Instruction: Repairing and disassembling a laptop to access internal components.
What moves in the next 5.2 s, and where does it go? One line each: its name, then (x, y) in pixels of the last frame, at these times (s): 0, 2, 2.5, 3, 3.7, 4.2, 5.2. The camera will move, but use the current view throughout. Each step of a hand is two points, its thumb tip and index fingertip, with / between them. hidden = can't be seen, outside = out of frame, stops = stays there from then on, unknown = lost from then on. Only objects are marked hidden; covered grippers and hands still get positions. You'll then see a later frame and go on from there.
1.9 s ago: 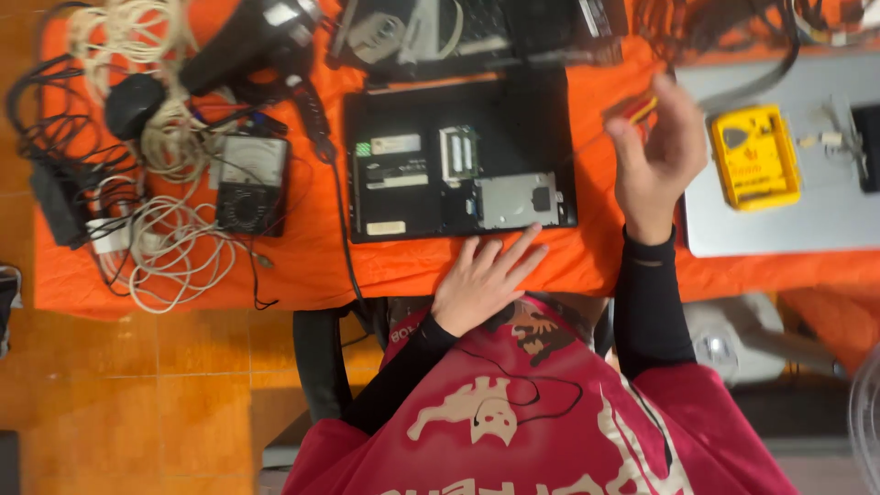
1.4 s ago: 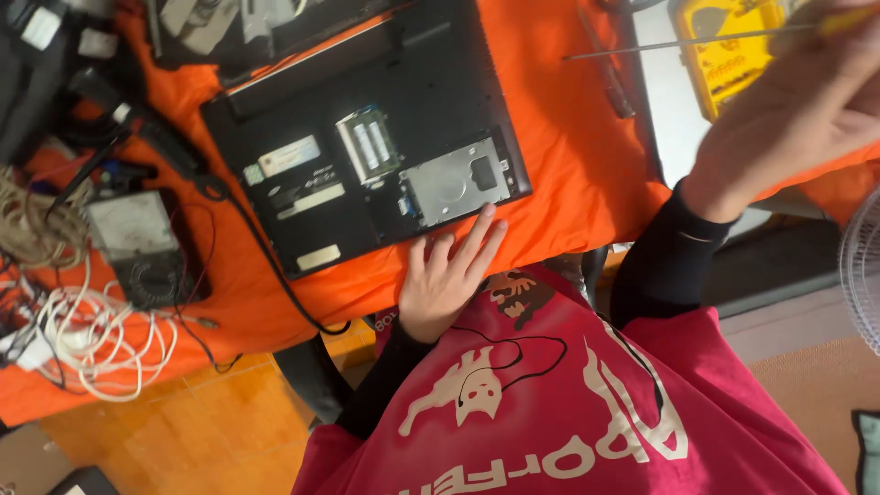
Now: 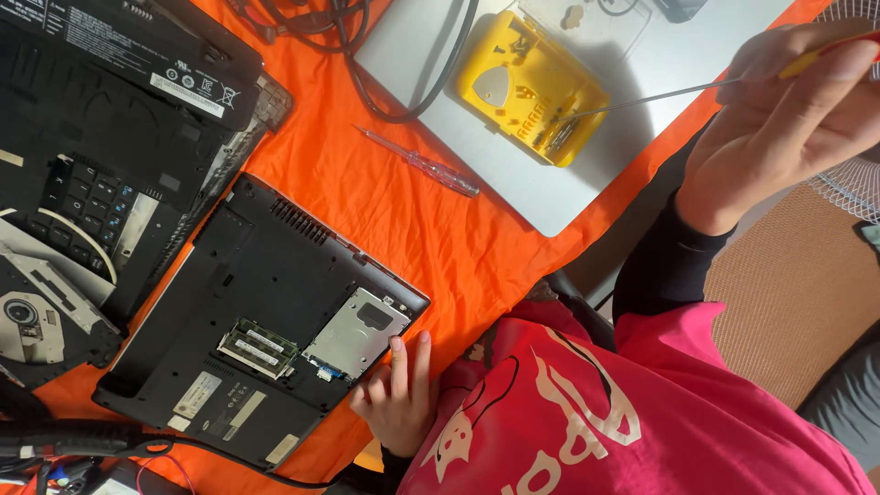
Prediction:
long screwdriver with yellow and red handle: (763, 76) hidden (606, 0) (616, 86) (547, 166) (531, 195) (515, 191)
left hand: (415, 365)/(422, 334) (423, 348)/(422, 320) (441, 333)/(416, 311) (447, 332)/(409, 314) (436, 327)/(405, 309) (434, 319)/(402, 301) (428, 314)/(397, 295)

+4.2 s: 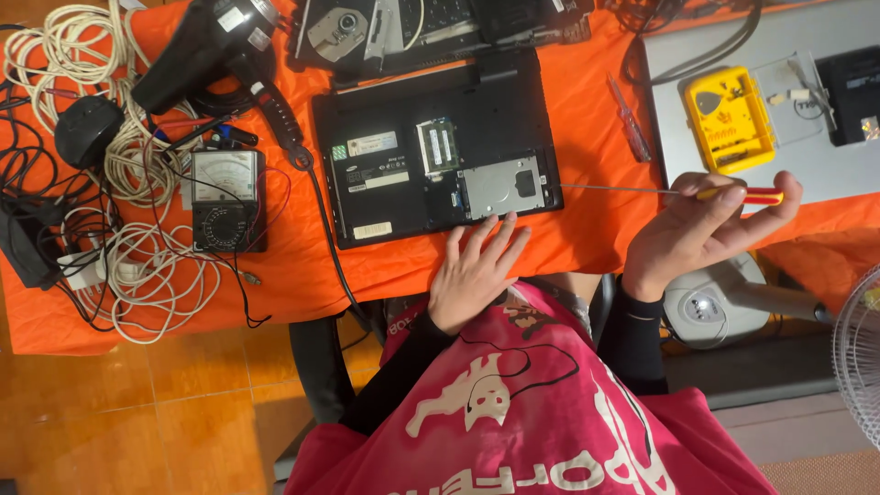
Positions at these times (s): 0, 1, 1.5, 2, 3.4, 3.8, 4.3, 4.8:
long screwdriver with yellow and red handle: (694, 194) (678, 192) (671, 195) (669, 192) (693, 193) (691, 197) (697, 198) (706, 188)
right hand: (742, 189)/(783, 183) (719, 184)/(753, 173) (709, 186)/(742, 176) (707, 183)/(739, 172) (737, 191)/(770, 178) (731, 202)/(768, 188) (733, 202)/(765, 194) (738, 179)/(782, 176)

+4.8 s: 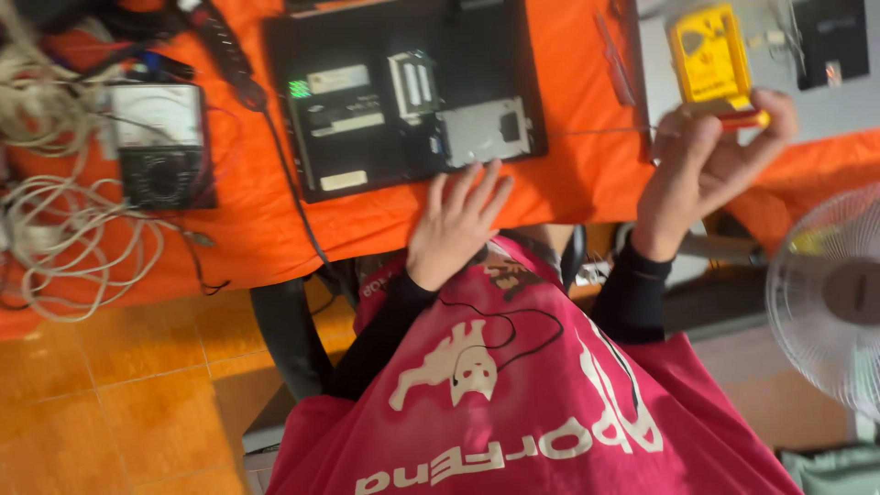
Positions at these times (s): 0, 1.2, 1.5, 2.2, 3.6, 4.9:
long screwdriver with yellow and red handle: (681, 125) (591, 125) (573, 126) (590, 118) stops
left hand: (496, 231)/(506, 177) (488, 228)/(495, 175) (485, 231)/(493, 177) (484, 227)/(490, 174) (484, 219)/(489, 166) (482, 217)/(490, 163)
right hand: (712, 113)/(754, 108) (595, 127)/(614, 92) (560, 123)/(589, 100) (603, 115)/(625, 84) (603, 104)/(625, 76) (603, 104)/(630, 80)

